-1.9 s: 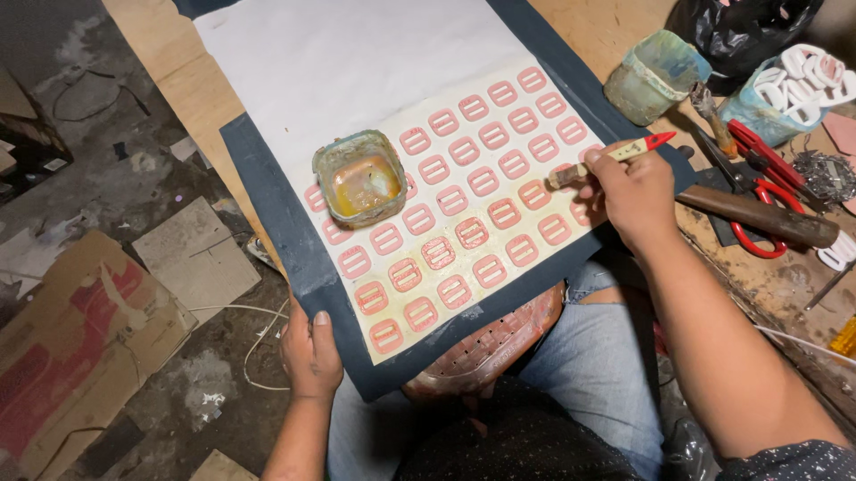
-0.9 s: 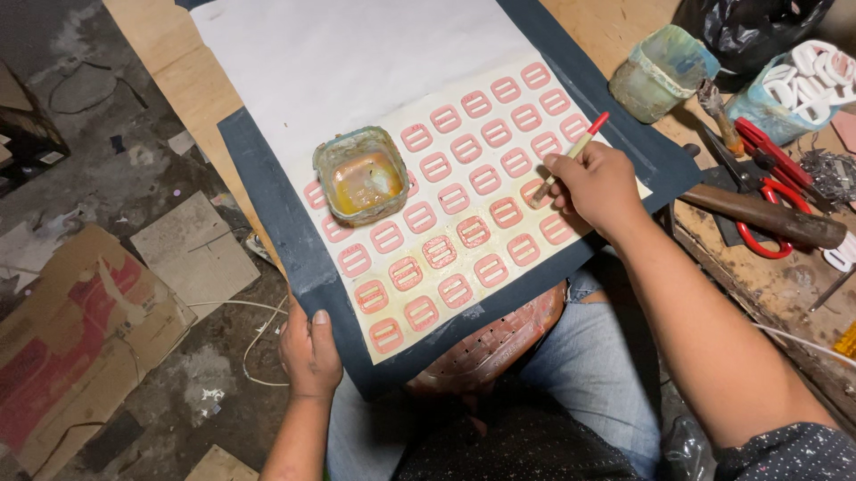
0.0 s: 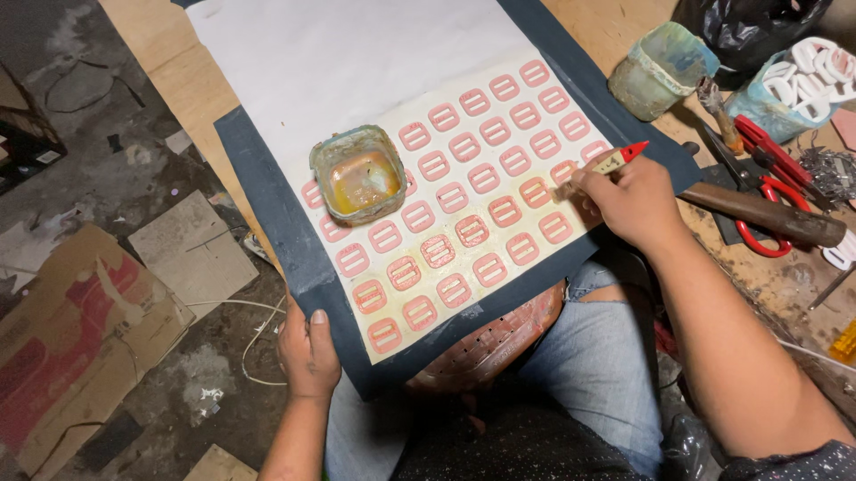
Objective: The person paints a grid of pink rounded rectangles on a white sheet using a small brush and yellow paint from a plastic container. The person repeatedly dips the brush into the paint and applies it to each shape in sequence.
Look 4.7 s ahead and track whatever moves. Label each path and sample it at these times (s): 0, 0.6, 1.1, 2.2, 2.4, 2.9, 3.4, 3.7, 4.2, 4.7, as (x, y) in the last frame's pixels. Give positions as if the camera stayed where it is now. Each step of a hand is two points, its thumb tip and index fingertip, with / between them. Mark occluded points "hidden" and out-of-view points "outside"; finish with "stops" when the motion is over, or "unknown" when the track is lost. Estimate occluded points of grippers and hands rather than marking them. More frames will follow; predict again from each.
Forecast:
small brush with red-tipped handle: (602, 167) (571, 137) (546, 180) (573, 187) (551, 190) (555, 208) (543, 226) (571, 214) (543, 219) (559, 169)
right hand: (580, 178)/(579, 180) (552, 157)/(553, 154) (541, 204)/(531, 196) (546, 202)/(546, 203) (525, 199)/(526, 204) (526, 203)/(539, 220) (518, 216)/(535, 226) (540, 205)/(556, 216) (509, 223)/(522, 227) (529, 175)/(544, 183)

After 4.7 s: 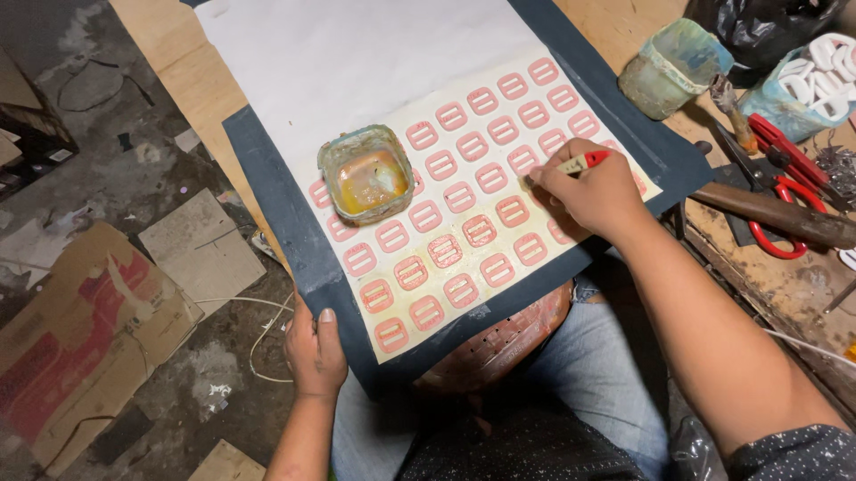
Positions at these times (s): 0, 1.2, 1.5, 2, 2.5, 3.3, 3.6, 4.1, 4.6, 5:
small brush with red-tipped handle: (567, 168) (660, 237) (650, 229) (596, 175) (579, 174) (577, 217) (587, 216) (565, 202) (605, 174) (558, 148)
left hand: (327, 312)/(301, 271) (559, 423)/(581, 403) (600, 410)/(623, 384) (559, 414)/(582, 382) (370, 329)/(359, 297) (356, 333)/(326, 302) (347, 318)/(312, 287) (353, 315)/(315, 284) (354, 277)/(285, 238) (366, 253)/(281, 200)
right hand: (537, 175)/(552, 183) (643, 224)/(642, 225) (628, 221)/(626, 213) (570, 175)/(573, 175) (557, 172)/(556, 179) (559, 224)/(559, 218) (573, 219)/(572, 210) (547, 204)/(551, 203) (582, 190)/(579, 182) (541, 171)/(546, 177)

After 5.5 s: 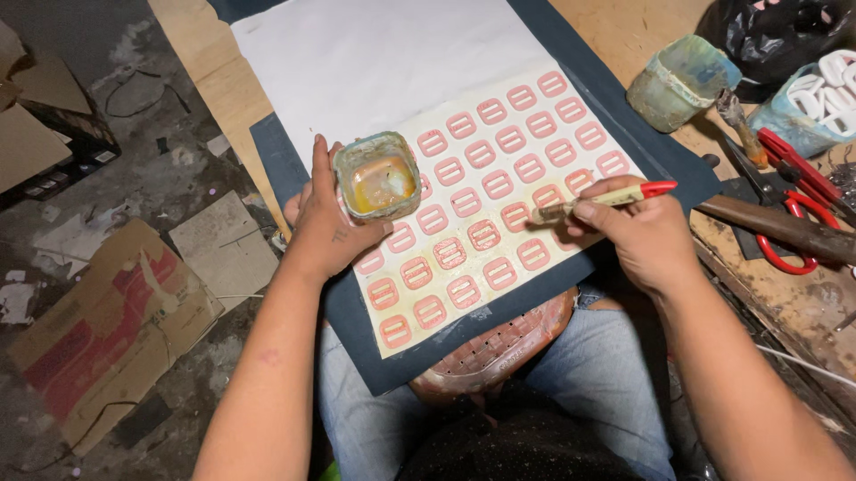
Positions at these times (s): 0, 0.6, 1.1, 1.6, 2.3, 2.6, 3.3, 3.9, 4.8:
small brush with red-tipped handle: (603, 200) (513, 245) (559, 234) (660, 160) (628, 154) (610, 150) (612, 146) (622, 175) (615, 174)
square plastic container of yellow paint: (379, 176) (465, 244) (460, 223) (421, 168) (424, 176) stops
left hand: (389, 232)/(314, 138) (477, 282)/(415, 205) (476, 265)/(400, 191) (449, 213)/(365, 153) (300, 195)/(283, 169) (284, 187)/(285, 174) (287, 193)/(272, 162) (293, 201)/(267, 157) (287, 187)/(251, 175)
right hand: (584, 206)/(581, 199) (506, 253)/(510, 235) (568, 232)/(564, 223) (664, 149)/(660, 153) (608, 161)/(623, 154) (591, 164)/(597, 155) (594, 161)/(605, 157) (600, 174)/(610, 193) (595, 172)/(601, 182)

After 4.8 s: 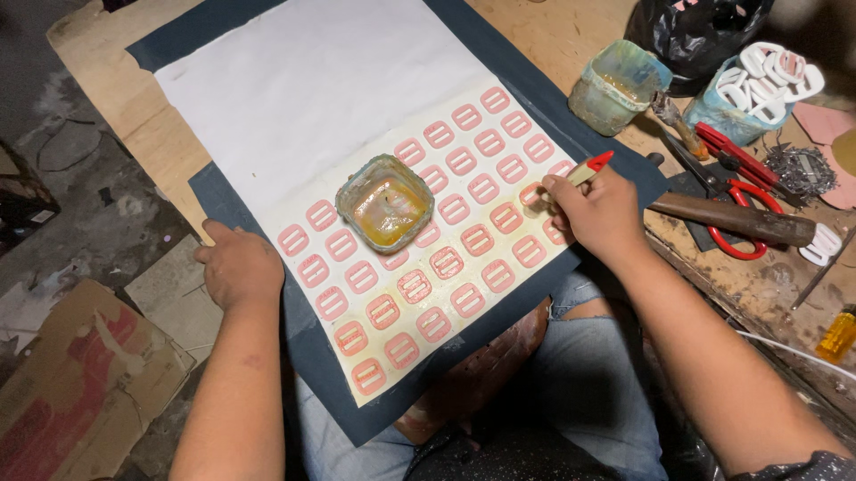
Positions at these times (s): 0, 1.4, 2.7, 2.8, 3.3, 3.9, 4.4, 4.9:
small brush with red-tipped handle: (571, 179) (584, 157) (582, 187) (576, 190) (578, 187) (578, 139) (541, 165) (605, 177)
right hand: (552, 179)/(559, 188) (561, 159)/(567, 172) (561, 183)/(566, 191) (557, 187)/(563, 195) (554, 185)/(565, 194) (558, 136)/(563, 157) (522, 174)/(548, 177) (580, 178)/(589, 187)

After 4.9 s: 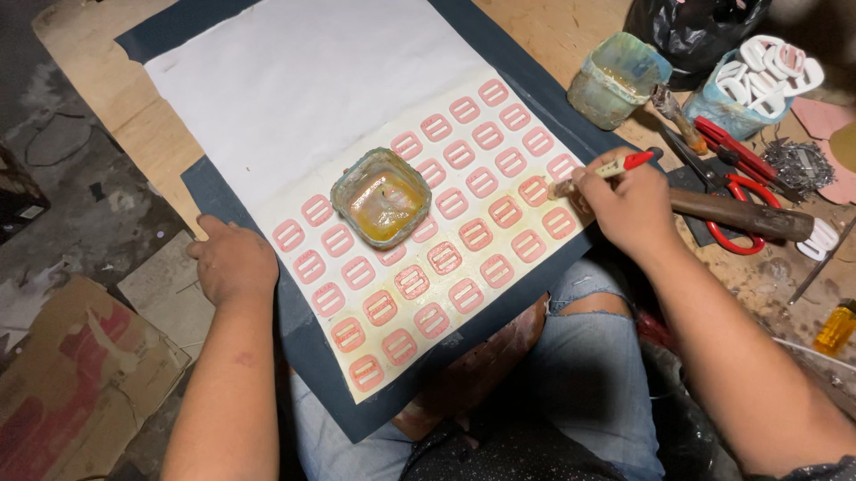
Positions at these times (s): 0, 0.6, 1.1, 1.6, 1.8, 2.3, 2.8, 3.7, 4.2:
small brush with red-tipped handle: (603, 172) (592, 165) (584, 154) (598, 143) (561, 163) (606, 144) (593, 170) (393, 186) (409, 176)
right hand: (579, 173)/(587, 182) (571, 169)/(578, 174) (561, 156)/(568, 168) (573, 142)/(574, 160) (539, 170)/(541, 175) (586, 153)/(589, 150) (575, 173)/(577, 180) (400, 192)/(388, 180) (410, 190)/(416, 183)

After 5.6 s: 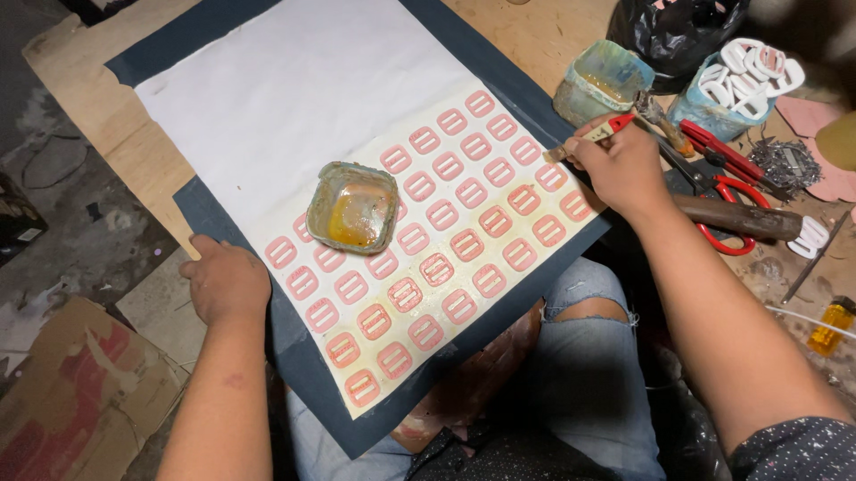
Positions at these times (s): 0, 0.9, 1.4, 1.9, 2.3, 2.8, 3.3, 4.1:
small brush with red-tipped handle: (590, 136) (589, 158) (606, 155) (584, 143) (602, 174) (586, 177) (478, 163) (369, 177)
right hand: (570, 141)/(575, 140) (574, 172)/(579, 170) (591, 159)/(598, 157) (566, 156)/(573, 150) (587, 187)/(585, 178) (571, 189)/(574, 184) (467, 177)/(462, 169) (353, 195)/(360, 186)

